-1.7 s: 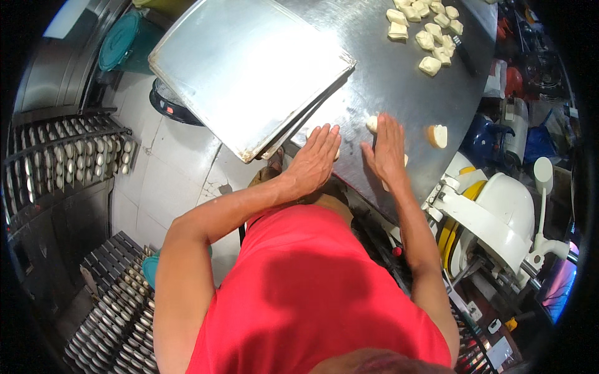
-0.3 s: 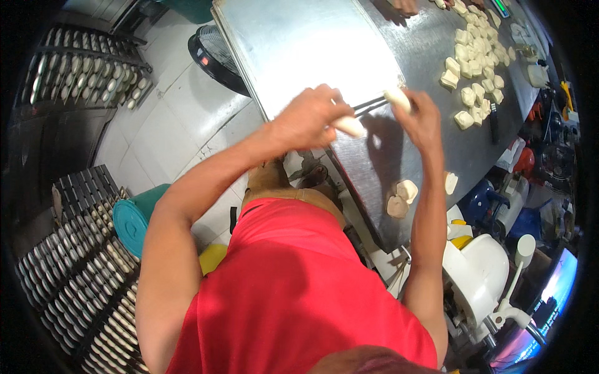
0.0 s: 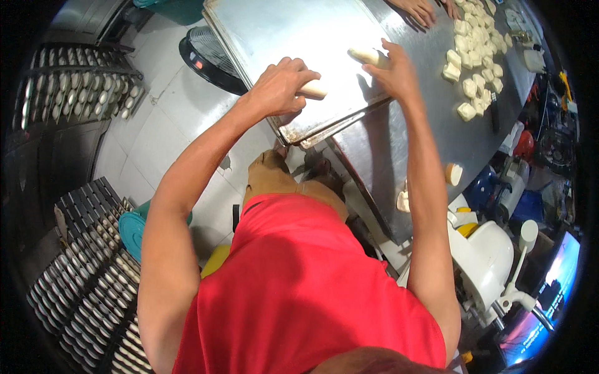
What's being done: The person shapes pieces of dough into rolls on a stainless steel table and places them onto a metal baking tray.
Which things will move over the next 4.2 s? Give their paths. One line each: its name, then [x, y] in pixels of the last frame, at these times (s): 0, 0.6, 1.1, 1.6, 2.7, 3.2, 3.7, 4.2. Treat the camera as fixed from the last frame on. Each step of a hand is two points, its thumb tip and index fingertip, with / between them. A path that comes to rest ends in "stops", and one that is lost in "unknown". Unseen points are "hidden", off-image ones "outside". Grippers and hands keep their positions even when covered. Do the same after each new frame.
dough piece: hidden hidden [458, 101] [386, 123] [385, 146] [367, 145] stops
dough piece: [402, 202] [413, 195] [426, 194] [434, 169] [416, 191] [413, 202] stops
dough lump: [413, 183] [410, 181] [409, 177] [437, 145] stops
left hand: [296, 99]/[312, 77] [410, 89]/[427, 65] [455, 107]/[458, 94] [380, 131]/[388, 121] [373, 146]/[391, 138] [400, 149]/[409, 135] [395, 157]/[407, 142] [396, 151]/[404, 139]
right hand: [371, 65]/[384, 46] [399, 193]/[420, 184] [401, 182]/[416, 173] [411, 161]/[419, 154] [401, 187]/[417, 173] [404, 157]/[415, 157] [402, 163]/[419, 156] [409, 169]/[414, 177]

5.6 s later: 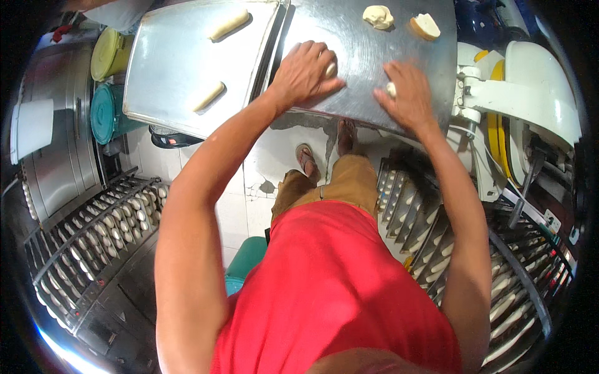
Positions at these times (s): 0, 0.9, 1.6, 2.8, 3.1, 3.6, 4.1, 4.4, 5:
dough piece: [324, 70] [327, 63] [309, 106] [331, 84] [336, 79] [181, 83] [142, 97] stops
dough piece: [396, 90] [395, 86] [407, 119] [401, 100] [399, 96] [322, 50] [103, 102] [113, 93] [113, 93]
left hand: [345, 77]/[329, 58] [346, 68]/[331, 59] [341, 127]/[325, 93] [353, 48]/[320, 13] [331, 94]/[332, 69] [178, 91]/[175, 73] [168, 142]/[147, 129] [96, 208]/[77, 197] [274, 95]/[260, 41]
right hand: [377, 80]/[390, 72] [377, 83]/[394, 80] [380, 133]/[401, 99] [377, 76]/[394, 46] [410, 109]/[403, 82] [349, 58]/[343, 40] [144, 82]/[141, 72] [180, 27]/[179, 11] outside

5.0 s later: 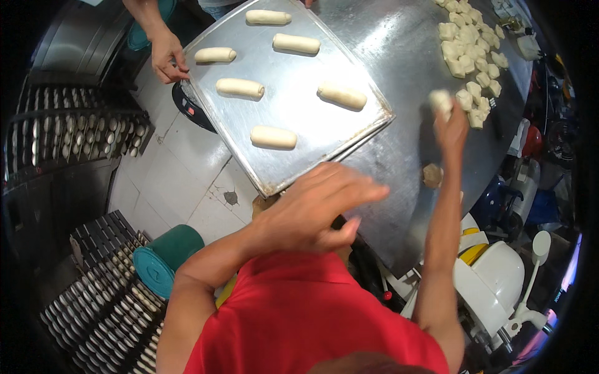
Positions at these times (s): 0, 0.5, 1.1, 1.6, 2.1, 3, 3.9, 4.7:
dough piece: hidden [387, 172] [382, 176] [378, 179] [372, 167] hidden [351, 178] [377, 170]
dough piece: [441, 101] [416, 206] [410, 217] [398, 219] [412, 230] hidden [396, 239] [406, 225]
left hand: [351, 220]/[382, 188] [377, 181]/[394, 168] [397, 180]/[400, 146] [378, 184]/[393, 158] [386, 169]/[393, 150] [379, 198]/[398, 168] [390, 172]/[385, 158] [385, 182]/[384, 163]
right hand: [436, 110]/[445, 101] [408, 210]/[423, 196] [400, 210]/[427, 203] [392, 220]/[416, 207] [414, 215]/[432, 211] [401, 205]/[424, 198] [409, 200]/[412, 209] [402, 212]/[409, 219]

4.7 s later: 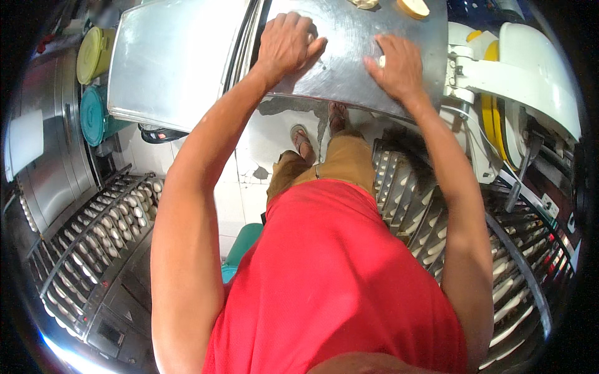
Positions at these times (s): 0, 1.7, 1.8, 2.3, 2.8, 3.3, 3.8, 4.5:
dough piece: [307, 39] [310, 53] [311, 48] [303, 88] [314, 90] [320, 62] [210, 78] [201, 91]
dough piece: [386, 62] [393, 75] [389, 72] [399, 104] [398, 107] [386, 70] [237, 16] [198, 31]
left hand: [324, 41]/[307, 29] [332, 60]/[310, 47] [331, 53]/[309, 44] [329, 118]/[310, 78] [343, 125]/[316, 81] [322, 78]/[321, 50] [206, 90]/[199, 69] [197, 103]/[190, 80]
right hand: [367, 52]/[383, 54] [370, 68]/[389, 69] [370, 67]/[388, 68] [370, 123]/[390, 88] [368, 138]/[388, 100] [393, 88]/[383, 58] [253, 17]/[240, 4] [214, 34]/[204, 13]

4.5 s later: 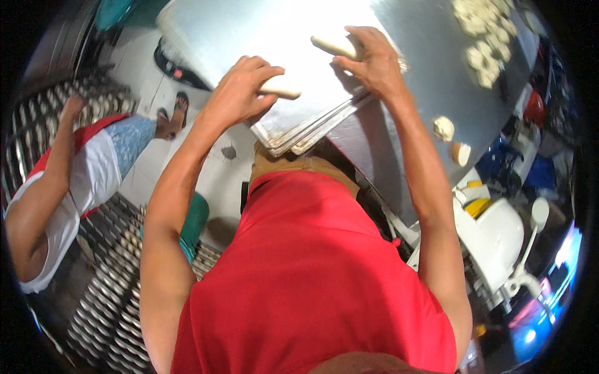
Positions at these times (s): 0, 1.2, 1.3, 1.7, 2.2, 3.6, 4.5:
dough lump: [443, 128] [436, 143] [421, 171] hidden hidden hidden [413, 180]
dough piece: [280, 89] [269, 84] stops
dough piece: hidden [380, 122] [359, 139] hidden hidden hidden [367, 125]
left hand: [269, 98]/[280, 71] [373, 127]/[383, 113] [348, 153]/[363, 131] [411, 120]/[414, 80] [407, 132]/[413, 91] [387, 150]/[405, 125] [408, 126]/[412, 115]
right hand: [339, 56]/[348, 29] [419, 135]/[429, 127] [404, 165]/[418, 154] [418, 131]/[442, 125] [401, 143]/[430, 132] [402, 152]/[424, 141] [418, 136]/[431, 131]

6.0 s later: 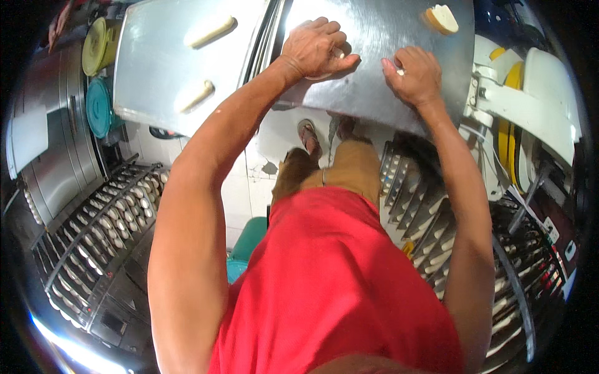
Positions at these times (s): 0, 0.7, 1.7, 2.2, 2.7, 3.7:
dough lump: [403, 72] [404, 70] [400, 75] [397, 84] [409, 76] [173, 25]
dough piece: [329, 62] [335, 49] [340, 60] [345, 69] [339, 76] [171, 80]
left hand: [356, 57]/[338, 45] [356, 51]/[338, 42] [361, 60]/[353, 25] [364, 75]/[344, 39] [332, 85]/[332, 64] [166, 92]/[160, 74]
right hand: [382, 57]/[400, 59] [385, 57]/[403, 57] [377, 66]/[395, 34] [386, 87]/[401, 53] [418, 86]/[410, 66] [178, 27]/[174, 14]

